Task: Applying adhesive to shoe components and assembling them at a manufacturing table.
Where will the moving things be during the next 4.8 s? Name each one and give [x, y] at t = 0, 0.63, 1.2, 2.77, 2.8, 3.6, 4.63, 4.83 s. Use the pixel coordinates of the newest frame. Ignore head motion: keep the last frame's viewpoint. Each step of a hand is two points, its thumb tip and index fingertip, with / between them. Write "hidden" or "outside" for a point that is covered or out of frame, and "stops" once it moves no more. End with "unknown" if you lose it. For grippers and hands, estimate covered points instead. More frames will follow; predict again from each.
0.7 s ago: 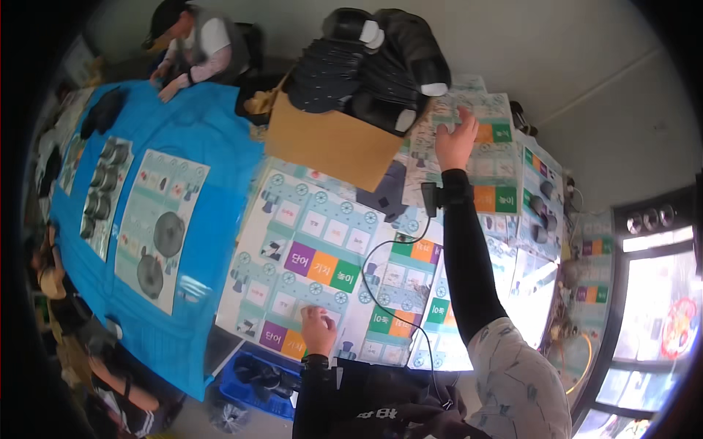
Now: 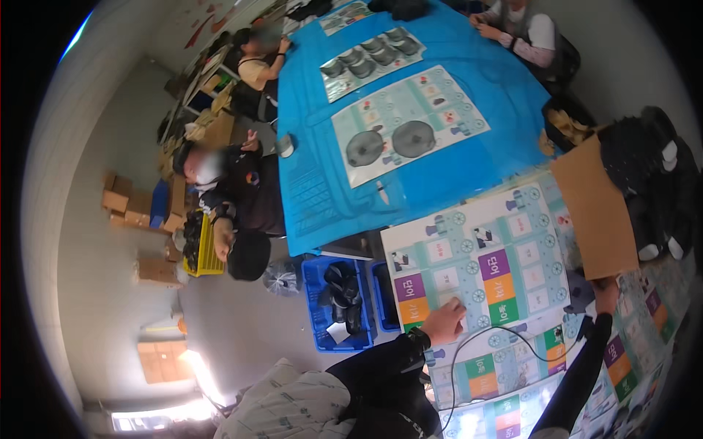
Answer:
dark gray oval fabric piece: [580, 292] [529, 347] [485, 364] stops
left hand: [459, 325]/[461, 317] [422, 339]/[425, 330] [322, 368]/[326, 363] outside outside outside [311, 436]/[321, 429] [312, 423]/[316, 413]
right hand: [596, 284]/[606, 271] [544, 352]/[551, 340] [500, 379]/[513, 369] outside outside outside outside outside

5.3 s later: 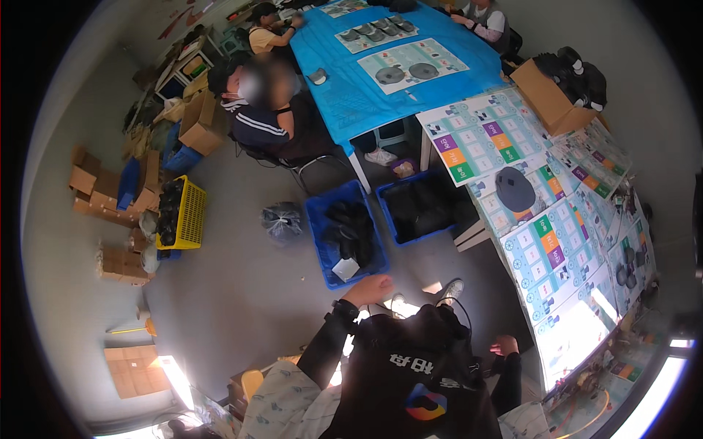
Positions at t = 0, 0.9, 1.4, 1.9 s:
left hand: [394, 287]/[390, 280] [441, 289]/[434, 288] [475, 197]/[498, 191] [402, 212]/[453, 194]
right hand: [499, 336]/[496, 338] [511, 309]/[508, 307] [542, 268]/[579, 217] [614, 214]/[582, 178]

